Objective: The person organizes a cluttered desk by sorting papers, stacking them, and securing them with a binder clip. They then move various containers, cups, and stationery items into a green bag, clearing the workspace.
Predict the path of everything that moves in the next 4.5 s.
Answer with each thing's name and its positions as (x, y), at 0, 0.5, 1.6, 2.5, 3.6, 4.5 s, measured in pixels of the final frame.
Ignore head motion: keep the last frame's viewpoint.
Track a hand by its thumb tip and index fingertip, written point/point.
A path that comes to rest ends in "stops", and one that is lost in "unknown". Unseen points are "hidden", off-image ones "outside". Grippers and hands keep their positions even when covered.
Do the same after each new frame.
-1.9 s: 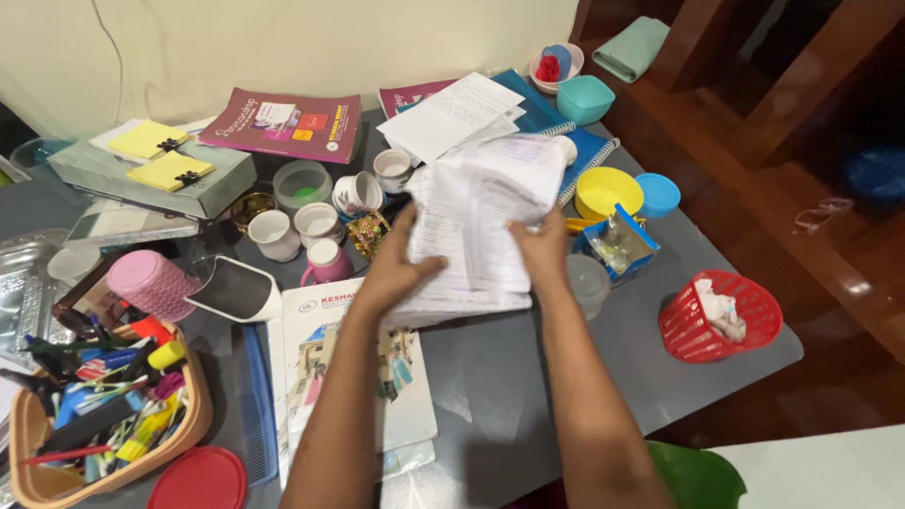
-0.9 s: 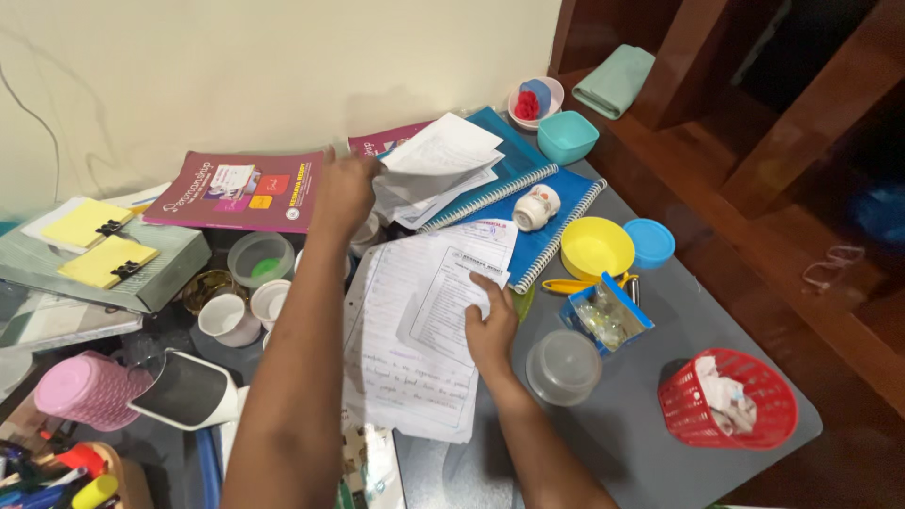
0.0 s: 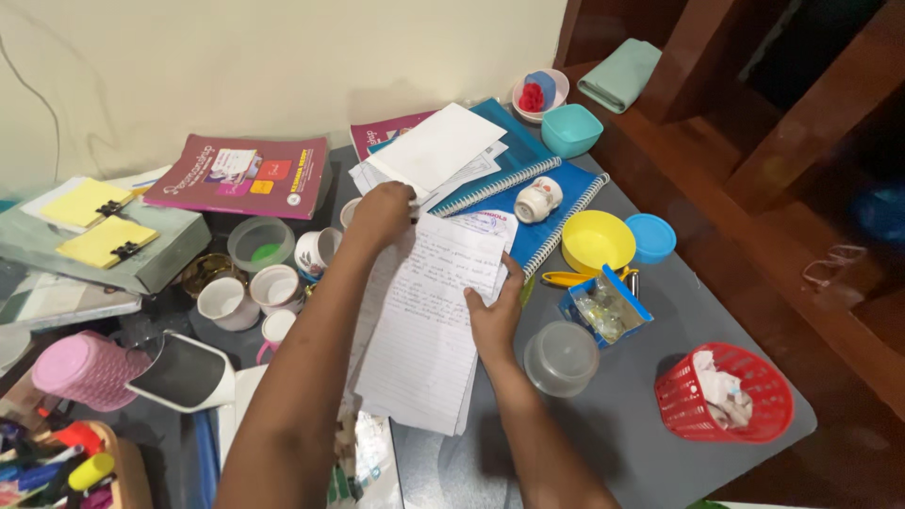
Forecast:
stack of loose school papers: (424, 322) (450, 300) (431, 290) (439, 291) (427, 291) (438, 291)
handwritten lined sheet: (431, 318) (455, 295) hidden hidden hidden hidden
smooth blank white sheet: (436, 148) (437, 149) (461, 270) (455, 274) hidden hidden
printed question sheet: hidden hidden (422, 163) (427, 161) (444, 271) (449, 270)
printed sheet with decorative border: hidden hidden (479, 138) (479, 138) (479, 138) (433, 143)
left hand: (408, 212)/(412, 198) (442, 199)/(418, 160) (465, 363)/(456, 348) (379, 185)/(381, 173) (377, 206)/(383, 199) (386, 161)/(378, 159)
right hand: (469, 291)/(503, 257) (495, 284)/(500, 260) (481, 284)/(515, 257) (493, 282)/(495, 265) (479, 279)/(535, 249) (486, 282)/(518, 254)

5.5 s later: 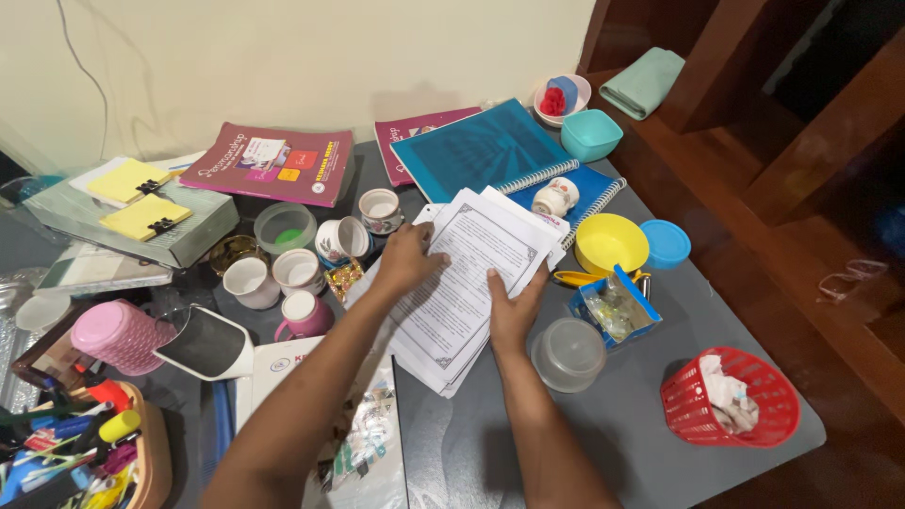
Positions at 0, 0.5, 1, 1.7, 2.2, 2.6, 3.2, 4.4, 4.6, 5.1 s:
stack of loose school papers: (455, 286) (462, 277) (434, 276) (440, 252) (414, 302) (427, 325) (438, 320) (429, 378) (416, 319) (418, 312)
printed sheet with decorative border: (464, 283) (459, 287) (438, 297) (443, 259) (411, 324) (420, 347) (416, 356) (390, 419) (390, 419) hidden
creased blank white sheet: hidden hidden hidden hidden hidden hidden hidden (303, 252) (403, 315) (415, 323)
left hand: (447, 263)/(429, 237) (430, 258)/(374, 196) (407, 286)/(407, 256) (342, 294)/(355, 270) (369, 325)/(366, 293) (375, 342)/(384, 312) (389, 342)/(378, 285) (258, 322)/(224, 257) (354, 342)/(362, 290) (361, 309)/(293, 271)
right hand: (493, 274)/(535, 251) (496, 283)/(568, 245) (477, 286)/(512, 240) (478, 291)/(480, 261) (456, 316)/(453, 286) (459, 317)/(455, 290) (463, 317)/(464, 289) (469, 295)/(472, 287) (485, 276)/(465, 288) (458, 307)/(460, 269)

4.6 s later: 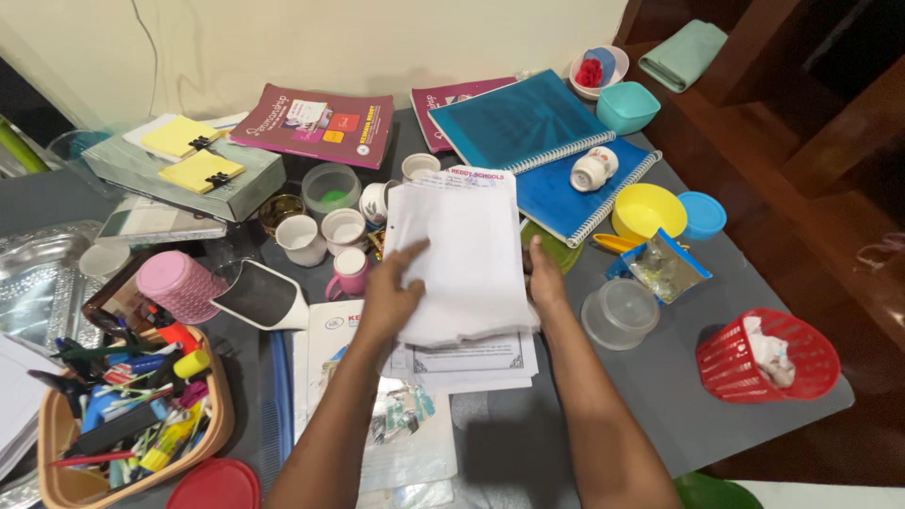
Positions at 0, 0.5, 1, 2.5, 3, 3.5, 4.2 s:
stack of loose school papers: (464, 276) (469, 268) (469, 295) outside outside outside outside
creased blank white sheet: (464, 266) (473, 275) (477, 297) outside outside outside outside
clipped bundle of lined paper: (20, 396) (20, 396) (20, 396) (20, 396) (20, 396) (20, 396) (70, 385)
left hand: (418, 288)/(426, 241) (428, 257)/(364, 218) (439, 307)/(440, 278) outside outside outside outside
right hand: (534, 237)/(512, 250) (512, 264)/(512, 228) (502, 274)/(502, 242) (258, 321)/(233, 315) (124, 412)/(101, 404) (2, 362)/outside (28, 370)/(57, 351)

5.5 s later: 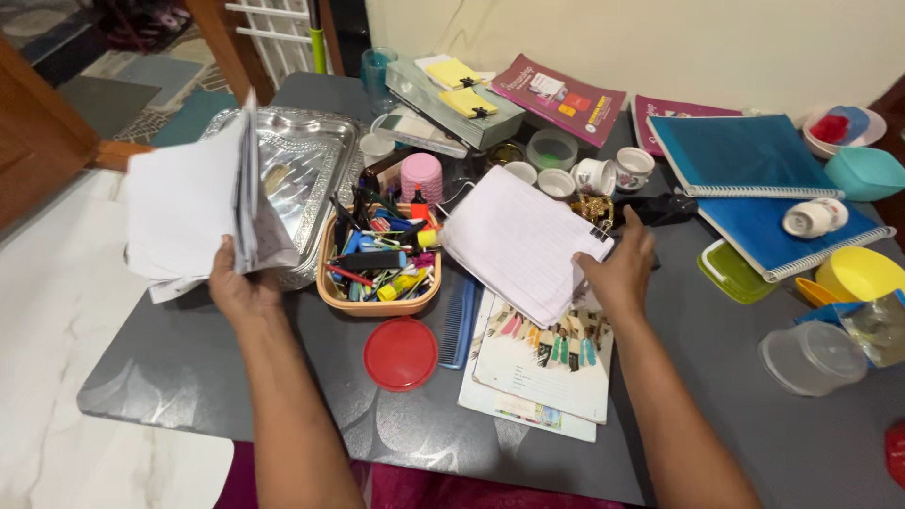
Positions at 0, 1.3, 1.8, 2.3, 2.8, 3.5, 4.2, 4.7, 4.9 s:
stack of loose school papers: (205, 205) (254, 216) (254, 218) (255, 217) (255, 217) (500, 199) (664, 274) (721, 287) (721, 287)
creased blank white sheet: (184, 205) (242, 211) (242, 213) (243, 212) (243, 211) (499, 200) (666, 274) (716, 293) (716, 293)
clipped bundle of lined paper: (520, 243) (532, 229) stops
small black binder clip: hidden hidden hidden hidden hidden (660, 240) (694, 253) stops
left hand: (224, 238)/(233, 226) (267, 255)/(255, 243) (268, 256)/(253, 244) (269, 255)/(254, 242) (268, 254)/(254, 242) (472, 249)/(456, 219) (620, 285)/(594, 261) (691, 235)/(693, 217) (695, 247)/(707, 243)
right hand: (580, 256)/(626, 209) (395, 268)/(389, 268) (396, 269)/(388, 265) (395, 281)/(389, 274) (385, 271)/(385, 260) (664, 240)/(667, 233) (703, 252)/(709, 246) (701, 251)/(704, 243) (693, 259)/(701, 253)

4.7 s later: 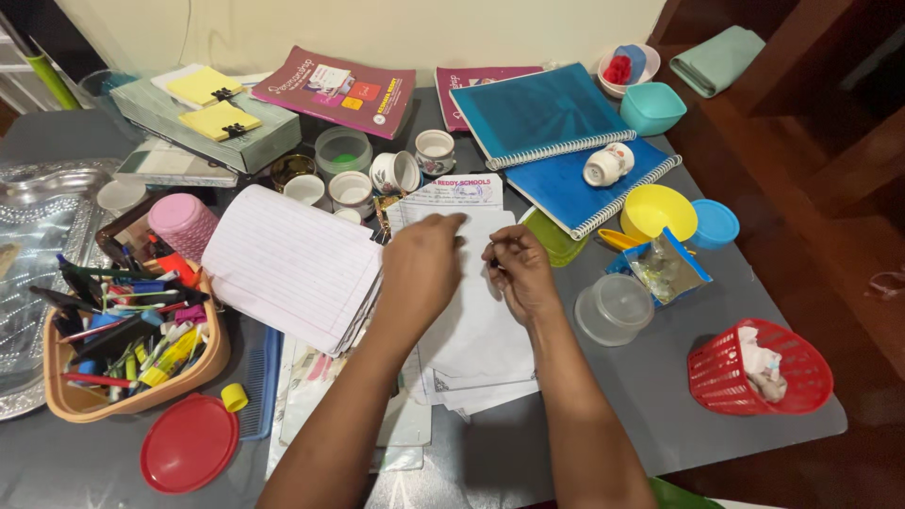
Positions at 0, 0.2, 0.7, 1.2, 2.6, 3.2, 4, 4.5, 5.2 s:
stack of loose school papers: (467, 300) (467, 300) (467, 300) (467, 300) (467, 300) (467, 300) (473, 296) (467, 288) (435, 265)
creased blank white sheet: (472, 304) (472, 304) (472, 304) (472, 304) (472, 304) (472, 304) (477, 298) (471, 291) (439, 272)
small black binder clip: (493, 259) (488, 255) (481, 267) (480, 265) (477, 251) (483, 253) (519, 254) (538, 254) hidden
left hand: (459, 242)/(459, 221) (481, 246)/(492, 239) (477, 256)/(484, 254) (475, 259)/(481, 256) (473, 251)/(479, 253) (474, 254)/(480, 240) (421, 284)/(397, 280) (444, 287)/(444, 234) (418, 274)/(428, 243)
right hand: (497, 245)/(498, 235) (494, 253)/(502, 244) (485, 263)/(492, 261) (484, 265)/(492, 264) (486, 259)/(484, 249) (485, 259)/(491, 249) (549, 259)/(557, 251) (538, 259)/(538, 249) (536, 250)/(534, 237)

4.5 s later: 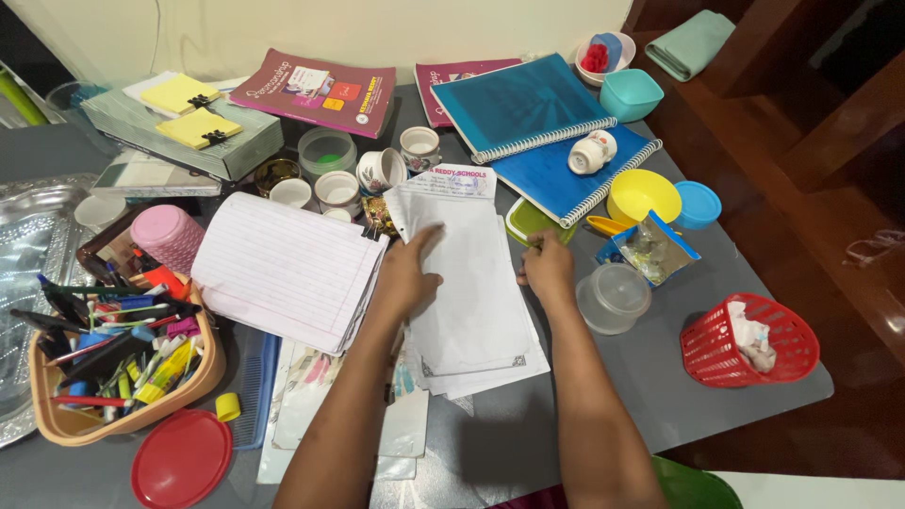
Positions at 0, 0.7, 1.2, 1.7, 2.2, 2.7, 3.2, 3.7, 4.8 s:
stack of loose school papers: (467, 280) (437, 258) (444, 254) (441, 261) (446, 260) (375, 216) (379, 221) (384, 223) (403, 229)
creased blank white sheet: (470, 283) (440, 265) (447, 261) (444, 265) (447, 261) (383, 212) (386, 214) (388, 221) (405, 238)
small black binder clip: (530, 245) hidden hidden hidden hidden hidden hidden (506, 244) (491, 250)
left hand: (439, 281)/(438, 228) (414, 269)/(422, 238) (435, 258)/(416, 182) (421, 260)/(407, 222) (417, 270)/(411, 247) (353, 242)/(340, 215) (357, 240)/(341, 214) (363, 244)/(350, 219) (373, 263)/(369, 231)
right hand: (530, 250)/(530, 240) (528, 241)/(526, 228) (498, 243)/(484, 230) (472, 256)/(464, 244) (503, 242)/(496, 238) (510, 243)/(513, 236) (507, 248)/(503, 237) (509, 253)/(507, 235) (500, 249)/(504, 238)

